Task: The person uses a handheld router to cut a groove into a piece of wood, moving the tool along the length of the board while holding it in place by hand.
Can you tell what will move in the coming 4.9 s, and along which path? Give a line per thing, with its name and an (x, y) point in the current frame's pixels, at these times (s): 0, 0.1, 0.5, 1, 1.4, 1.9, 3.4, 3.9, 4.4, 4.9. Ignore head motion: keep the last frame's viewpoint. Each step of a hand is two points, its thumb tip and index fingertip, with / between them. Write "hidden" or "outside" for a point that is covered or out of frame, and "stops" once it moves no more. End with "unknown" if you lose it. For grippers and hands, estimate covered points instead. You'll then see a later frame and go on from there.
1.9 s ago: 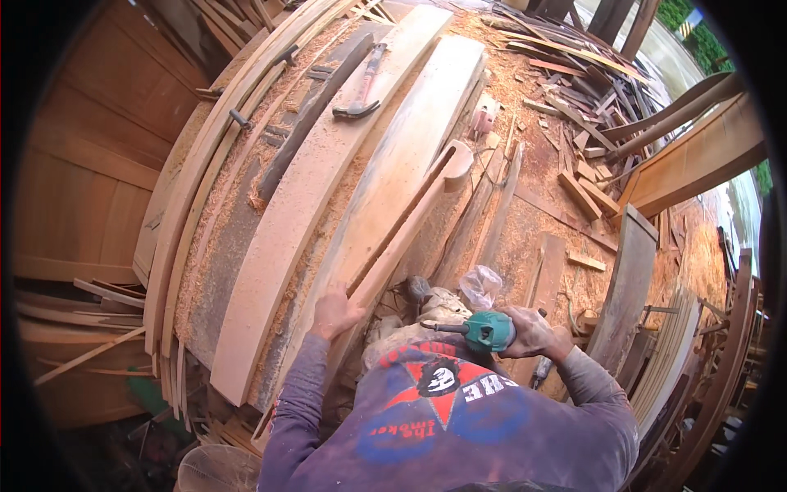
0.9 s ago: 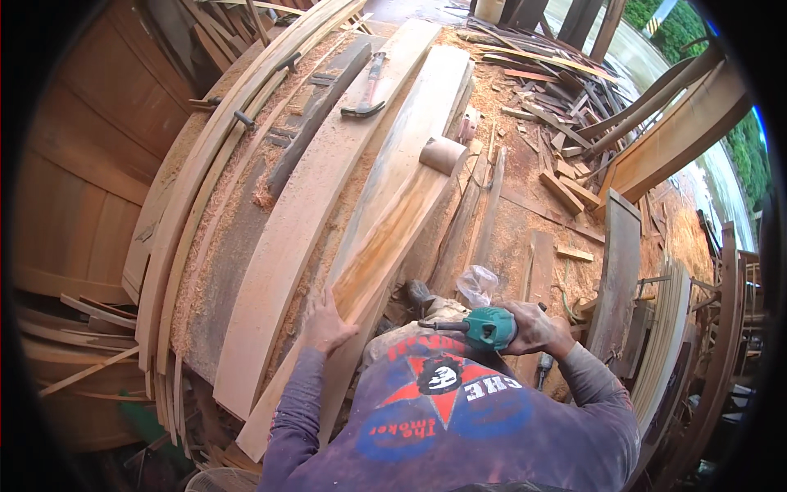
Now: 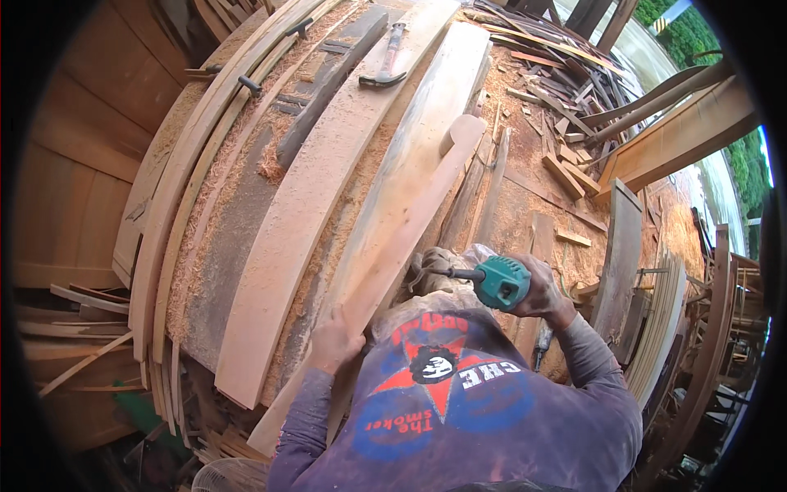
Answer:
teal handheld router: (499, 280) (515, 260) (518, 151) (494, 156) (503, 164) (507, 162) (518, 97) (513, 91) (524, 103) (502, 88)
slotted wooden board with rounded end: (368, 289) (366, 290) (381, 265) (413, 230) (413, 232) (420, 222) (353, 314) (343, 324) (316, 342) (343, 324)
left hand: (355, 336)/(335, 304) (359, 337)/(336, 306) (374, 235)/(358, 220) (461, 193)/(453, 166) (450, 180)/(448, 168) (456, 180)/(456, 144) (480, 135)/(460, 109) (481, 140)/(461, 107) (481, 148)/(471, 113) (472, 139)/(452, 107)
right hand: (497, 298)/(505, 258) (498, 275)/(511, 236) (486, 160)/(497, 145) (470, 162)/(481, 140) (470, 173)/(481, 150) (469, 159)/(477, 138) (492, 112)/(497, 91) (486, 104)/(490, 98) (495, 112)/(503, 103) (476, 103)/(478, 91)

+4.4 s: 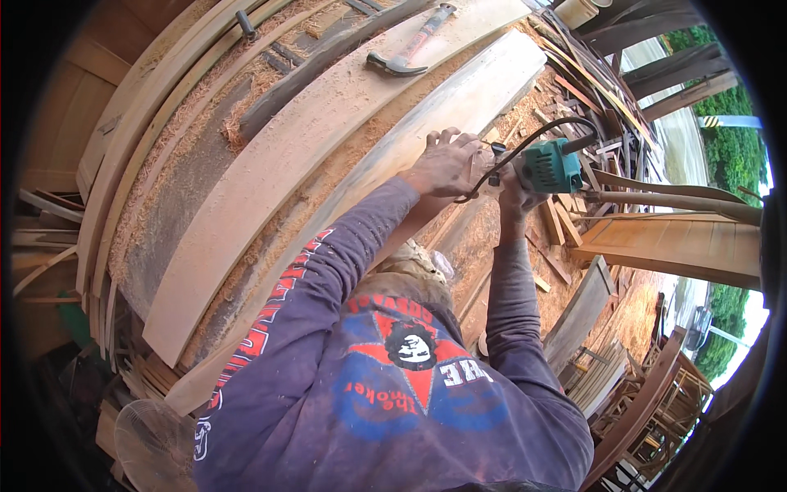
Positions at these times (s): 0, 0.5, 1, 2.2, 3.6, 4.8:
teal handheld router: (545, 167) (527, 136) (506, 129) (481, 172) (476, 186) (419, 129)
slotted wooden board with rounded end: (234, 349) (261, 339) (306, 306) (286, 317) (337, 278) (300, 274)
left hand: (471, 191)/(477, 145) (465, 177)/(458, 129) (451, 173)/(429, 133) (423, 222)/(400, 175) (356, 286)/(331, 268) (396, 199)/(341, 168)
right hand: (505, 162)/(519, 155) (487, 140)/(497, 127) (467, 137)/(471, 116) (434, 188)/(452, 154) (437, 204)/(441, 164) (381, 162)/(377, 135)

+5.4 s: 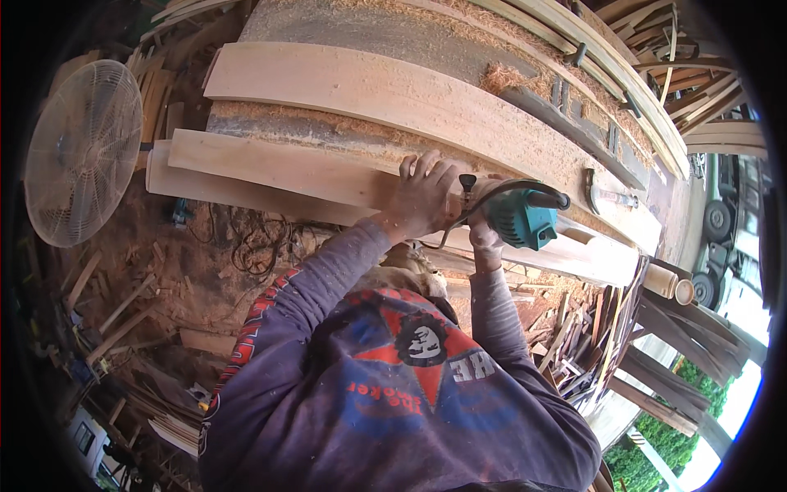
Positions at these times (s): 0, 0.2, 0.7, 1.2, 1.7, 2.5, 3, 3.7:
teal handheld router: (516, 214) (470, 199) (311, 152) (498, 203) (593, 238) (303, 113) (191, 100) (139, 102)
slotted wooden board with rounded end: (369, 184) (395, 191) (405, 196) (384, 186) (447, 210) (366, 190) (291, 166) (261, 151)
left hand: (449, 202)/(455, 165) (411, 194)/(413, 159) (336, 197)/(326, 158) (460, 222)/(432, 183) (543, 249)/(532, 216) (341, 164)/(292, 156) (250, 145)/(206, 139) (205, 129)/(165, 135)
right hand: (465, 205)/(482, 179) (418, 203)/(436, 170) (303, 185)/(331, 119) (470, 232)/(464, 176) (554, 247)/(568, 207) (301, 161)/(290, 137) (196, 139)/(192, 124) (152, 135)/(150, 128)

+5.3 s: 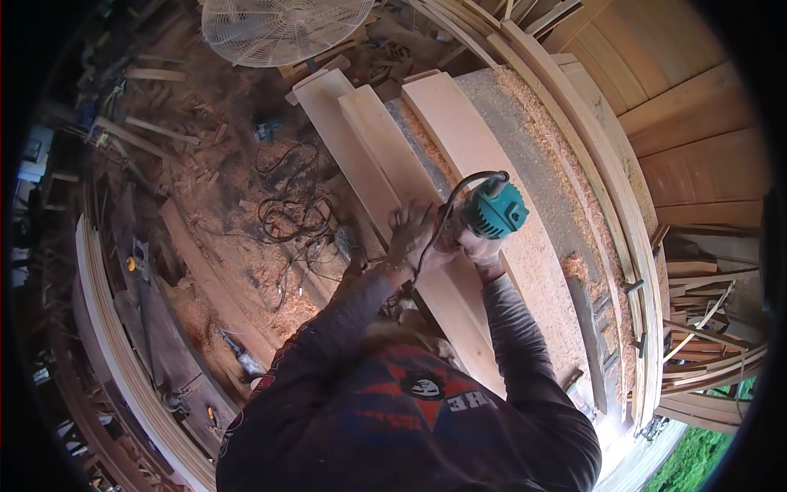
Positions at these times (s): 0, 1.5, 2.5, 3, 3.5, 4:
teal handheld router: (491, 212) (371, 53) (384, 46) (386, 45) (372, 56) (361, 60)
slotted wooden board with rounded end: (439, 234) (390, 158) (400, 156) (405, 162) (396, 160) (395, 163)
left hand: (444, 245)/(436, 209) (361, 114)/(332, 92) (379, 108)/(349, 84) (384, 111)/(355, 85) (364, 116)/(333, 94) (355, 123)/(321, 103)
right hand: (454, 227)/(462, 209) (348, 84)/(343, 75) (361, 73)/(359, 65) (362, 71)/(364, 60) (346, 85)/(350, 71) (339, 93)/(339, 76)

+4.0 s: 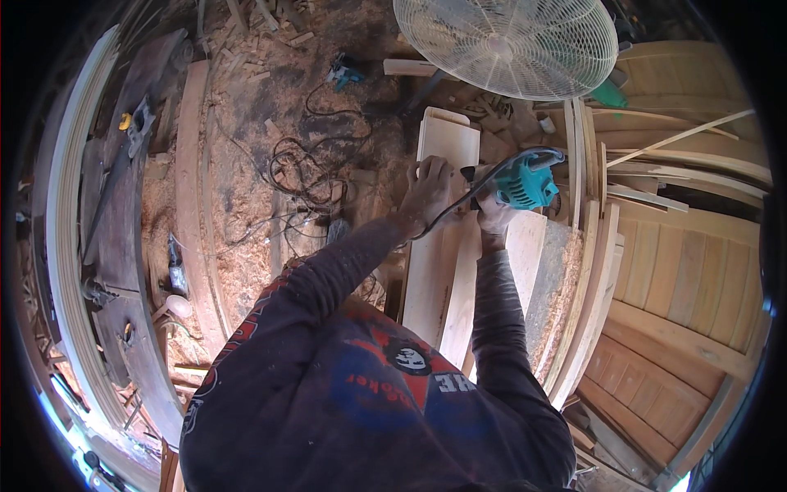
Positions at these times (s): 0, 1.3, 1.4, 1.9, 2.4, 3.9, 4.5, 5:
teal handheld router: (521, 183) (495, 293) (488, 313) (462, 398) (463, 355) (456, 423) (443, 458) outside
slotted wooden board with rounded end: (462, 289) (451, 324) (446, 338) (445, 359) (451, 337) (422, 419) (425, 430) (420, 433)
left hand: (459, 217)/(450, 169) (436, 304)/(436, 263) (432, 321)/(433, 284) (416, 390)/(422, 364) (415, 353)/(428, 321) (414, 420)/(416, 402) (404, 453)/(410, 444) (397, 477)/(410, 465)
right hand: (475, 186)/(490, 171) (452, 287)/(468, 277) (450, 308)/(464, 299) (427, 390)/(449, 379) (429, 349)/(444, 337) (427, 421)/(437, 416) (418, 451)/(426, 445) (405, 482)/(428, 476)

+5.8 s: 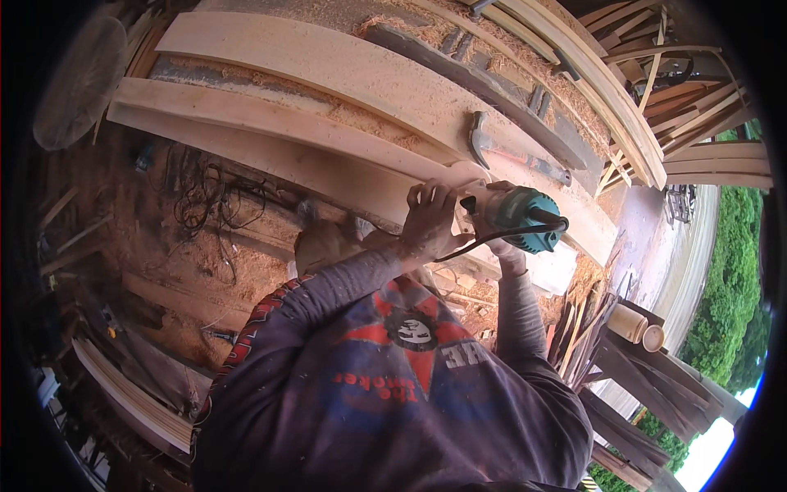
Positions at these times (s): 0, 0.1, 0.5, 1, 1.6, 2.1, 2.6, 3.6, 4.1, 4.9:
teal handheld router: (524, 218) (530, 224) (561, 243) (520, 361) (468, 398) (513, 293) (518, 251) (549, 204) (521, 255) (549, 208)
slotted wooden board with rounded end: (314, 129) (313, 129) (324, 131) (311, 154) (316, 131) (322, 119) (318, 117) (314, 117) (324, 120) (321, 115)
left hand: (470, 235)/(460, 190) (476, 237)/(471, 192) (467, 228)/(488, 167) (362, 193)/(366, 159) (378, 180)/(395, 137) (367, 175)/(388, 116) (368, 176)/(389, 116) (369, 180)/(387, 119) (367, 177)/(388, 119) (365, 171)/(385, 117)
right hand: (477, 217)/(490, 185) (486, 218)/(497, 190) (529, 230)/(551, 223) (500, 320)/(533, 323) (440, 343)/(492, 353) (486, 263)/(503, 267) (489, 223)/(507, 224) (518, 182)/(530, 184) (492, 225)/(519, 228) (514, 189)/(525, 193)

